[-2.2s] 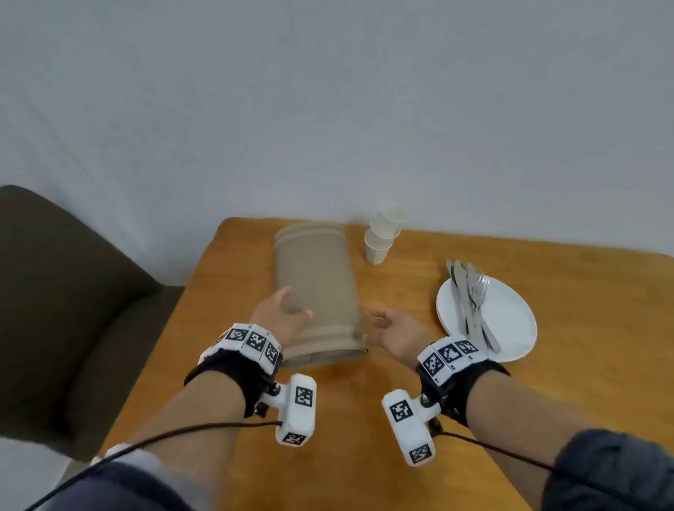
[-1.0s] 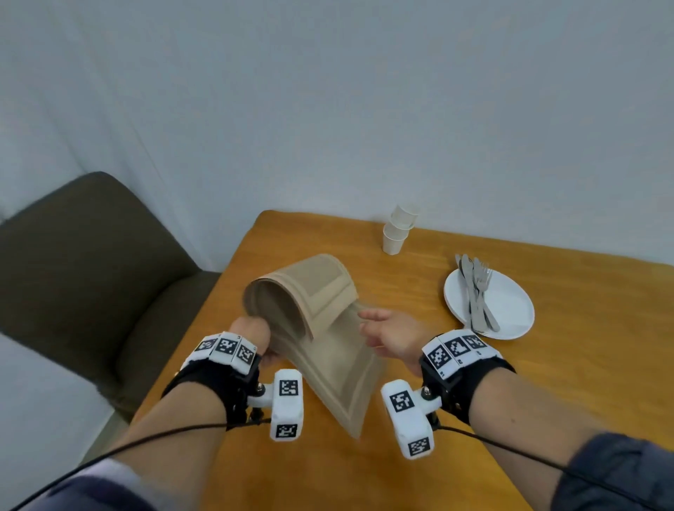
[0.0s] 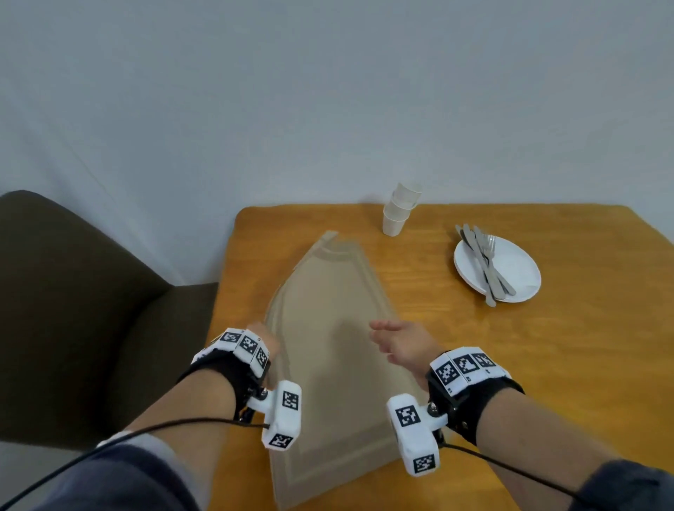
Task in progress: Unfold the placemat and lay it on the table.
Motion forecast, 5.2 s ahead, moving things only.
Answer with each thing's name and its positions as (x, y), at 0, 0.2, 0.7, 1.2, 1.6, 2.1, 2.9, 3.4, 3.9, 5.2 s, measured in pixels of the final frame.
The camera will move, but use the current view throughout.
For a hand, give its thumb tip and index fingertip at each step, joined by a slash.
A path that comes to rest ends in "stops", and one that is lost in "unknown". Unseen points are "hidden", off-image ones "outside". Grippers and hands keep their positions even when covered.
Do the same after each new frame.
tan woven placemat: (335, 358) (333, 354) (338, 339) (346, 333) (406, 350) (529, 401) (596, 388) (562, 373) (569, 392) (568, 456)
left hand: (269, 337)/(262, 334) (263, 339)/(257, 329) (257, 331)/(263, 305) (260, 322)/(256, 312) (312, 331)/(300, 323) (442, 370)/(418, 357) (516, 344)/(526, 334) (501, 352)/(504, 336) (500, 373)/(509, 365) (498, 351)/(488, 336)
right hand: (372, 333)/(370, 326) (391, 354)/(397, 339) (413, 356)/(421, 344) (434, 347)/(438, 336) (515, 370)/(509, 366) unknown

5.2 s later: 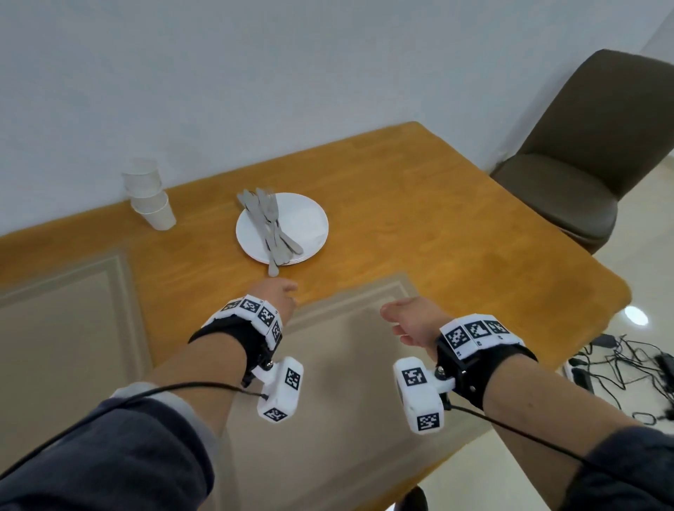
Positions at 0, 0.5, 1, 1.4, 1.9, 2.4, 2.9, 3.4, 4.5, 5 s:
tan woven placemat: (342, 395) (339, 381) (329, 378) (324, 384) (331, 380) (401, 344) (545, 299) (578, 296) (551, 271) (507, 271)
left hand: (291, 295)/(295, 282) (260, 318)/(249, 297) (250, 325)/(224, 299) (243, 332)/(191, 306) (252, 327)/(196, 313) (319, 275)/(252, 255) (474, 240)/(428, 216) (517, 226)/(489, 212) (575, 177)/(563, 157) (483, 230)/(458, 209)
right hand: (381, 313)/(383, 312) (372, 305)/(372, 296) (361, 304)/(367, 289) (362, 309)/(364, 303) (370, 311)/(370, 302) (433, 287)/(437, 249) (580, 245)/(576, 217) (607, 245)/(597, 228) (593, 214)/(588, 215) (563, 221)/(552, 223)

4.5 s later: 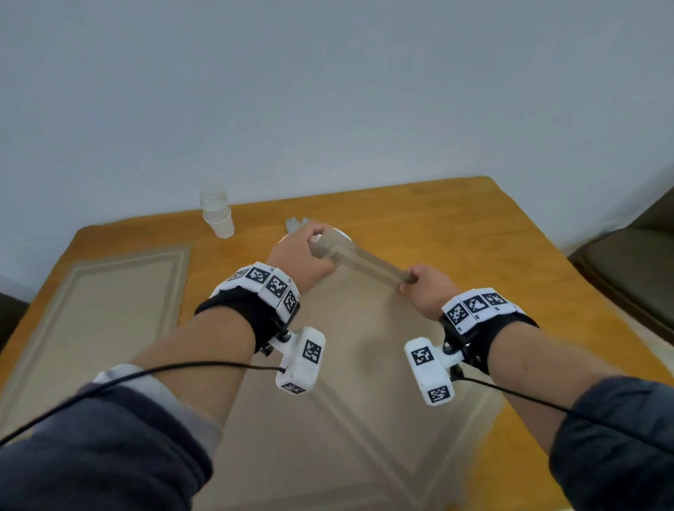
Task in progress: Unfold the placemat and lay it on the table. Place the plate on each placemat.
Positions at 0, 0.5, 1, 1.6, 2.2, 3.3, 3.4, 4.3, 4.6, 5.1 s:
tan woven placemat: (363, 353) (284, 368) (116, 498) (98, 488) (57, 386) outside stops
tan woven placemat: (290, 453) (290, 453) (290, 453) (290, 453) (290, 453) (143, 339) (140, 342) outside stops
white plate: (335, 234) (335, 234) (335, 234) (335, 234) (335, 234) (335, 234) (335, 234) (335, 234) outside outside
bunch of metal forks and knives: (296, 224) (296, 224) (296, 224) (296, 224) (296, 224) (296, 224) (296, 224) (296, 224) outside outside
left hand: (337, 256)/(333, 229) (220, 330)/(211, 298) (78, 500)/(82, 457) outside/(75, 443) (22, 408)/(20, 348) (104, 330)/(84, 302) (104, 335)/(80, 303) outside outside outside
right hand: (402, 284)/(403, 284) (354, 300)/(354, 297) (162, 476)/(186, 427) (154, 498)/(175, 414) (116, 389)/(135, 318) (185, 331)/(195, 280) (185, 331)/(192, 280) outside outside outside

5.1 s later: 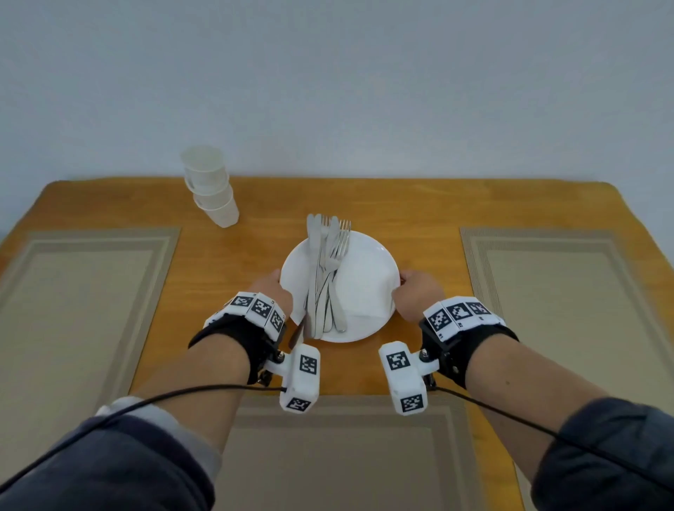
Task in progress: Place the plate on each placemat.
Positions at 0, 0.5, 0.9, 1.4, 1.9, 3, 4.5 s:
white plate: (340, 286) (354, 296) (364, 308) (365, 318) (360, 315) (312, 305) (493, 384)
bunch of metal forks and knives: (323, 277) (338, 286) (349, 297) (349, 307) (342, 305) (298, 284) (440, 362)
white paper napkins: (360, 293) (374, 304) (390, 315) (393, 322) (388, 317) (338, 311) (658, 467)
left hand: (280, 294)/(287, 275) (294, 305)/(308, 285) (311, 308)/(323, 291) (315, 316)/(327, 300) (309, 317)/(321, 298) (311, 304)/(277, 283) (550, 432)/(563, 460)
right hand: (398, 293)/(393, 284) (416, 305)/(404, 297) (427, 322)/(415, 308) (430, 329)/(414, 320) (424, 319)/(408, 307) (375, 309)/(368, 297) outside

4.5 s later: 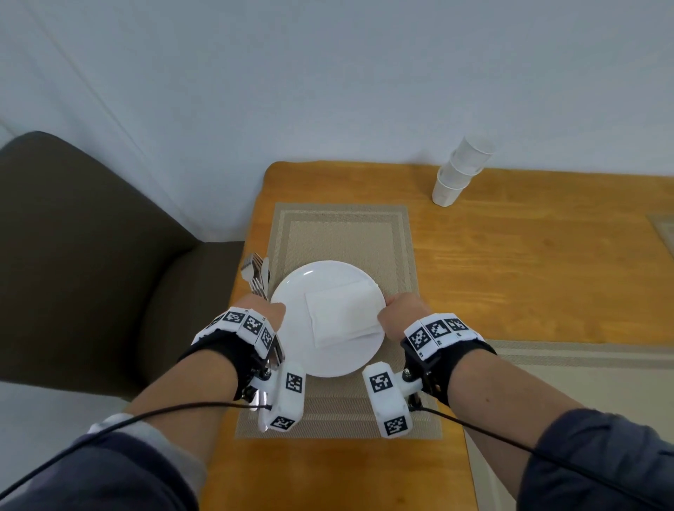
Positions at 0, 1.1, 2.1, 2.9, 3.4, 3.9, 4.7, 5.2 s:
white plate: (329, 318) (343, 311) (420, 278) (446, 269) (440, 273) (443, 269) (438, 266) (457, 264)
bunch of metal forks and knives: (261, 300) (301, 285) (402, 231) (469, 202) (462, 203) (462, 205) (454, 208) (474, 204)
white paper napkins: (343, 313) (372, 307) (466, 255) (516, 225) (507, 226) (505, 224) (494, 222) (515, 219)
left hand: (272, 306)/(267, 317) (316, 298)/(309, 306) (413, 250)/(404, 257) (476, 219)/(475, 222) (469, 217)/(468, 218) (467, 216)/(467, 218) (466, 217)/(461, 224) (482, 215)/(479, 218)
right hand: (395, 318)/(390, 330) (421, 314)/(406, 307) (512, 261)/(493, 255) (555, 220)/(538, 224) (540, 221)/(529, 224) (536, 219)/(523, 218) (525, 216)/(512, 213) (548, 215)/(533, 210)

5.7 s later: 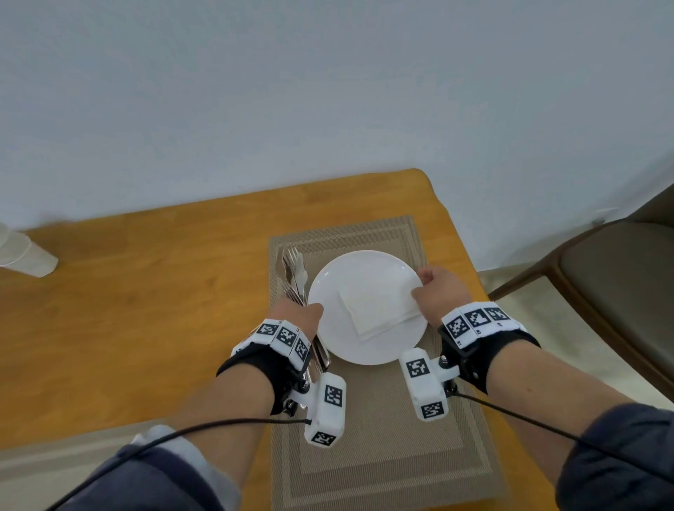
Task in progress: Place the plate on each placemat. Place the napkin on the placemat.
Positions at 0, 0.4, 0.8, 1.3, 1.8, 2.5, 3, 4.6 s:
bunch of metal forks and knives: (299, 295) (295, 300) (250, 334) (229, 403) (254, 427) (268, 451) stops
white paper napkins: (378, 305) (382, 307) (366, 324) (344, 391) (332, 406) (305, 434) (298, 456) outside
left hand: (313, 309)/(304, 317) (313, 315)/(311, 319) (265, 359)/(253, 364) (254, 426)/(243, 428) (283, 437)/(260, 423) (244, 405)/(244, 412) (232, 440)/(242, 456) outside
right hand: (422, 290)/(417, 271) (393, 291)/(375, 263) (369, 312)/(353, 280) (344, 373)/(349, 356) (330, 387)/(339, 373) (291, 422)/(300, 396) (309, 427)/(303, 410) outside

